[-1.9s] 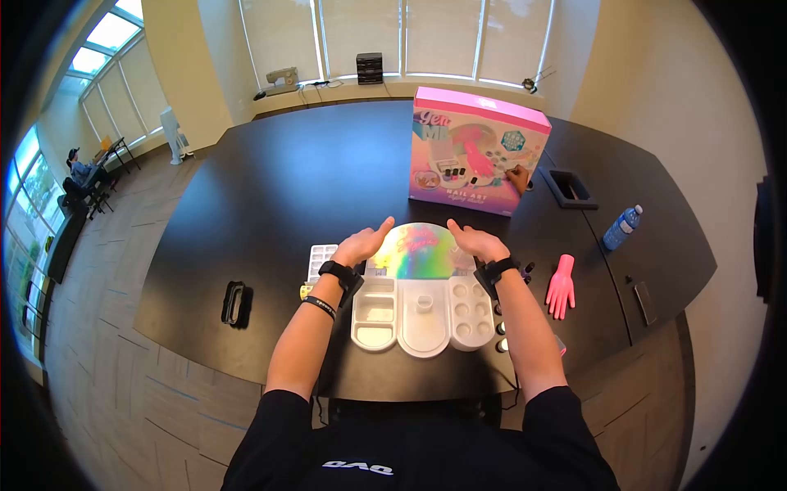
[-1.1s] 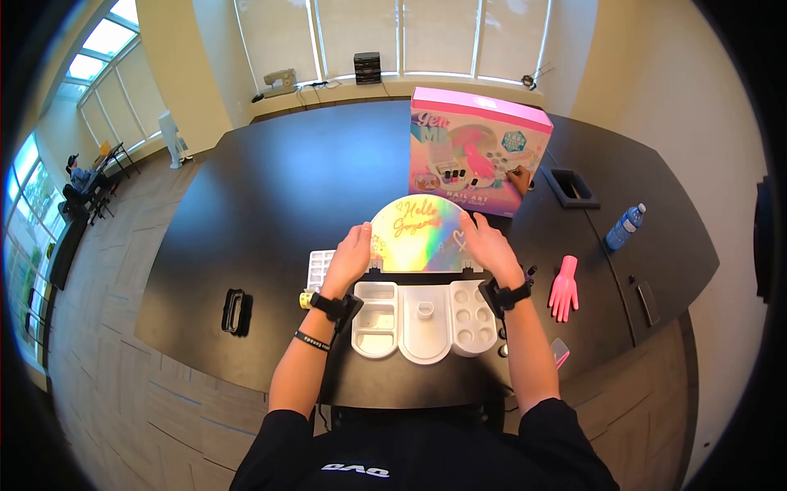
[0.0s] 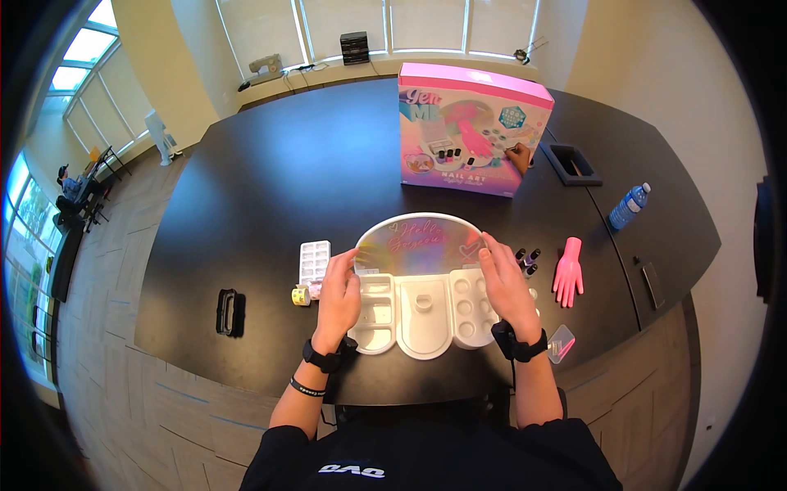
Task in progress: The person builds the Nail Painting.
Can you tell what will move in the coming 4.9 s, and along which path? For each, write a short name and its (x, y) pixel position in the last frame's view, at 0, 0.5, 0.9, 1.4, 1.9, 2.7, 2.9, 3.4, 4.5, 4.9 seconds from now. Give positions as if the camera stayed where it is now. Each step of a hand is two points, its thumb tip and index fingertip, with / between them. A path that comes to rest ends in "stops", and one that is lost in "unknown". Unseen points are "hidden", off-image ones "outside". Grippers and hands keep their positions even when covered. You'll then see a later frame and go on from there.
left hand: (351, 272)/(356, 247) (351, 281)/(354, 251) (352, 286)/(356, 252) (352, 286)/(354, 255) (356, 288)/(355, 258) (360, 289)/(355, 261) (359, 289)/(355, 260) (352, 298)/(342, 264) (344, 319)/(338, 288) (345, 320)/(340, 292)
right hand: (482, 248)/(485, 233) (483, 257)/(486, 240) (482, 264)/(486, 245) (479, 268)/(486, 247) (476, 270)/(486, 246) (474, 273)/(486, 247) (473, 275)/(488, 248) (549, 262)/(562, 245) (559, 282)/(577, 262) (554, 285)/(574, 269)

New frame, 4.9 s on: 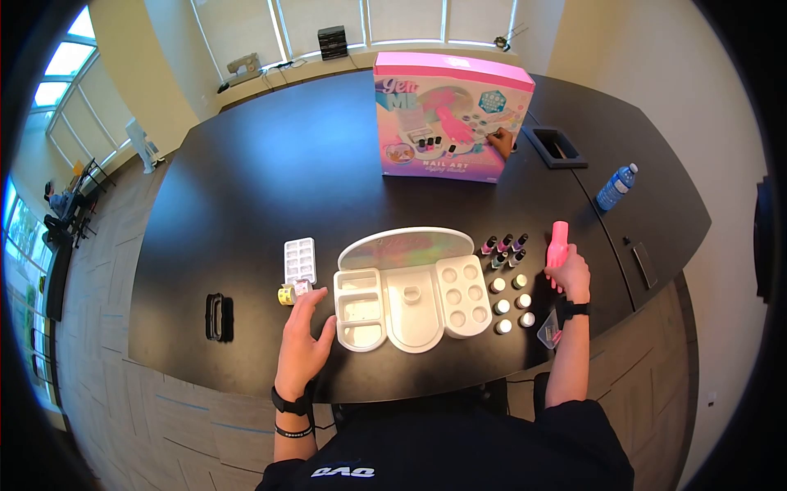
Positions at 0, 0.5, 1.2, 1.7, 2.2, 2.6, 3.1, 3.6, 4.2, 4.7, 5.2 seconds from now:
pink practice hand: (557, 253) (559, 251) (448, 291) (422, 301) (414, 300) stops
left hand: (333, 317)/(325, 289) (341, 323)/(335, 291) (418, 339)/(428, 298) (406, 336)/(415, 297) (397, 331)/(403, 295) (396, 330)/(401, 295) (394, 331)/(400, 297) (394, 331)/(400, 297) (391, 331)/(391, 288) (341, 312)/(335, 279) (306, 268)/(289, 237)
right hand: (544, 270)/(564, 253) (548, 272)/(567, 242) (453, 322)/(455, 273) (421, 327)/(436, 280) (422, 321)/(429, 287) (422, 320)/(427, 290) (422, 319)/(427, 291) (421, 318)/(426, 293) (425, 318)/(429, 287) (434, 313)/(437, 283) (458, 305)/(463, 277)

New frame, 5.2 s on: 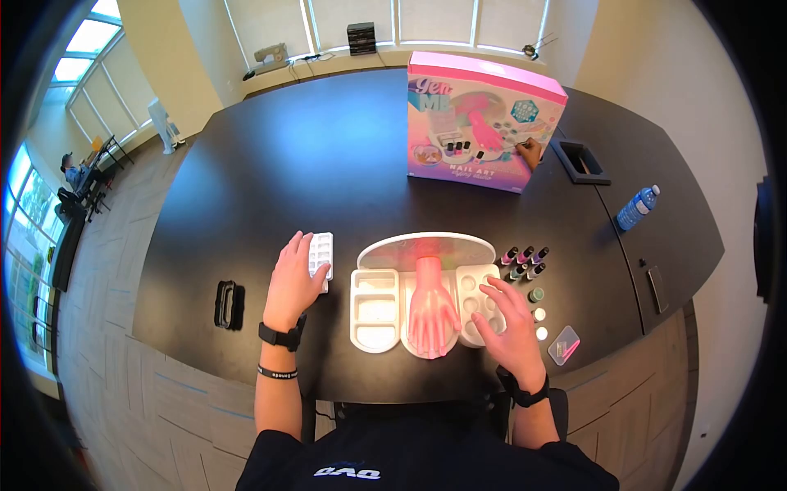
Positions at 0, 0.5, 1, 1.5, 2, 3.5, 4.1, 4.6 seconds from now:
white nail tip case: (321, 253) (324, 250) (324, 245) (323, 223) (341, 251) (376, 268) stops
left hand: (323, 264)/(309, 231) (334, 262)/(321, 224) (333, 261)/(316, 223) (337, 237)/(313, 192) (361, 262)/(324, 221) (389, 278)/(362, 244) (372, 283)/(336, 233) (313, 295)/(294, 248)
right hand: (475, 314)/(483, 286) (484, 310)/(493, 284) (488, 312)/(496, 289) (487, 314)/(495, 290) (487, 316)/(495, 292) (484, 321)/(490, 300) (486, 320)/(493, 299) (505, 316)/(512, 293)

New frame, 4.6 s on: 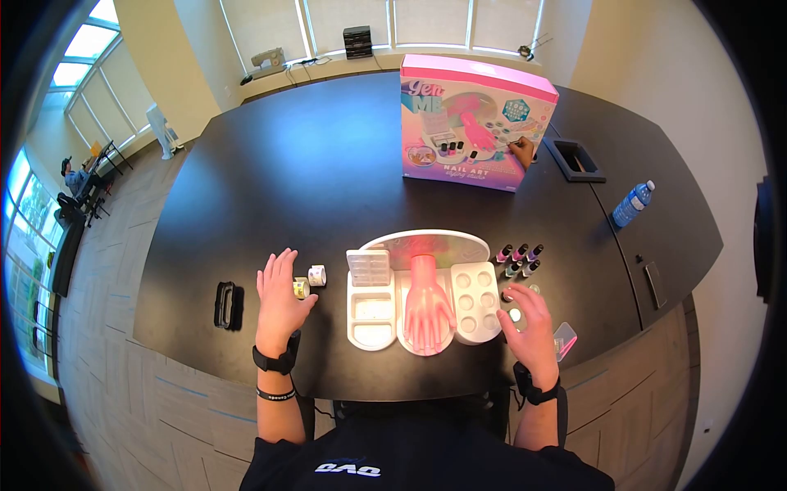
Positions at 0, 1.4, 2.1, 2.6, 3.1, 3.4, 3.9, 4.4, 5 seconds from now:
yellow sticker roll: (300, 288) (294, 286) (357, 300) (364, 304) stops
left hand: (311, 294)/(292, 248) (294, 294)/(293, 275) (358, 308)/(356, 291) (360, 313)/(366, 294) (359, 312)/(362, 297) (358, 312)/(361, 300) (359, 311)/(358, 297) (307, 278)/(311, 257) (313, 273)/(317, 253)

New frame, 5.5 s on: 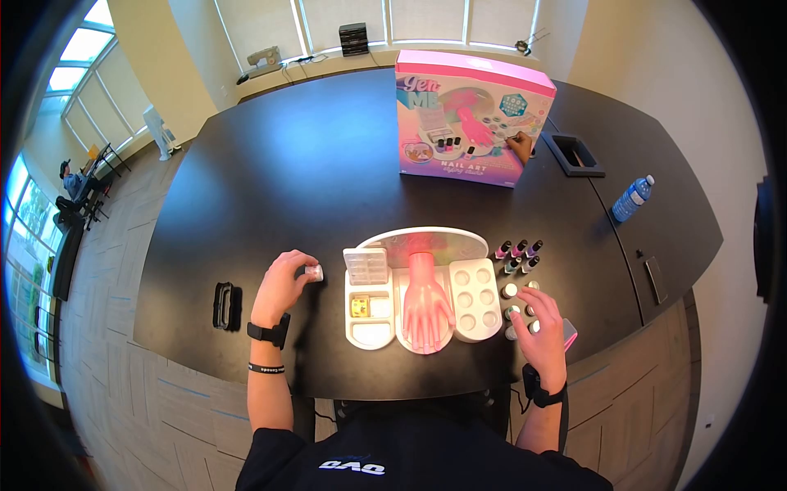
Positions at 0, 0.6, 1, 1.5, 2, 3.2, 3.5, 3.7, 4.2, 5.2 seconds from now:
white and pink sticker roll: (314, 274) (345, 285) (376, 302) stops
light pink nail polish bottle: (502, 250) (502, 250) (502, 250) (502, 250) (502, 250) (502, 250) (502, 250) (502, 250) (502, 250) (451, 297)
left hand: (313, 272)/(313, 261) (345, 288)/(345, 278) (375, 305)/(375, 293) (380, 310)/(379, 298) (379, 308)/(378, 299) (368, 303)/(369, 295) (370, 303)/(366, 301) (369, 304)/(365, 300) (368, 308)/(363, 298) (415, 326)/(420, 304)

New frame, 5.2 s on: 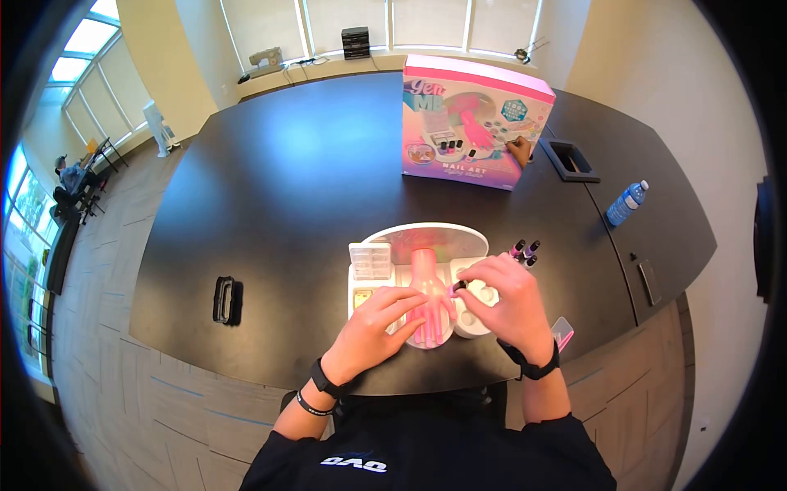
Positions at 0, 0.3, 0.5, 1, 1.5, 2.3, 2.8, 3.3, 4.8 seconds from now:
light pink nail polish bottle: (456, 288) (426, 309) (414, 316) (362, 316) (355, 320) (357, 320) (356, 320) (358, 320) hidden
magenta nail polish bottle: (516, 249) (516, 249) (516, 249) (516, 249) (516, 249) (516, 249) (515, 250) (518, 246) (406, 322)
left hand: (420, 318)/(426, 297) (420, 323)/(426, 296) (412, 325)/(416, 302) (364, 321)/(363, 308) (358, 322)/(357, 312) (359, 323)/(356, 314) (358, 327)/(357, 313) (358, 324)/(350, 305) (403, 329)/(404, 310)
right hand: (460, 289)/(464, 276) (431, 315)/(427, 290) (418, 321)/(415, 288) (473, 297)/(474, 271) (517, 280)/(520, 261) (538, 250)/(537, 240) (525, 246)/(522, 238) (526, 241)/(525, 233) (422, 326)/(418, 311)

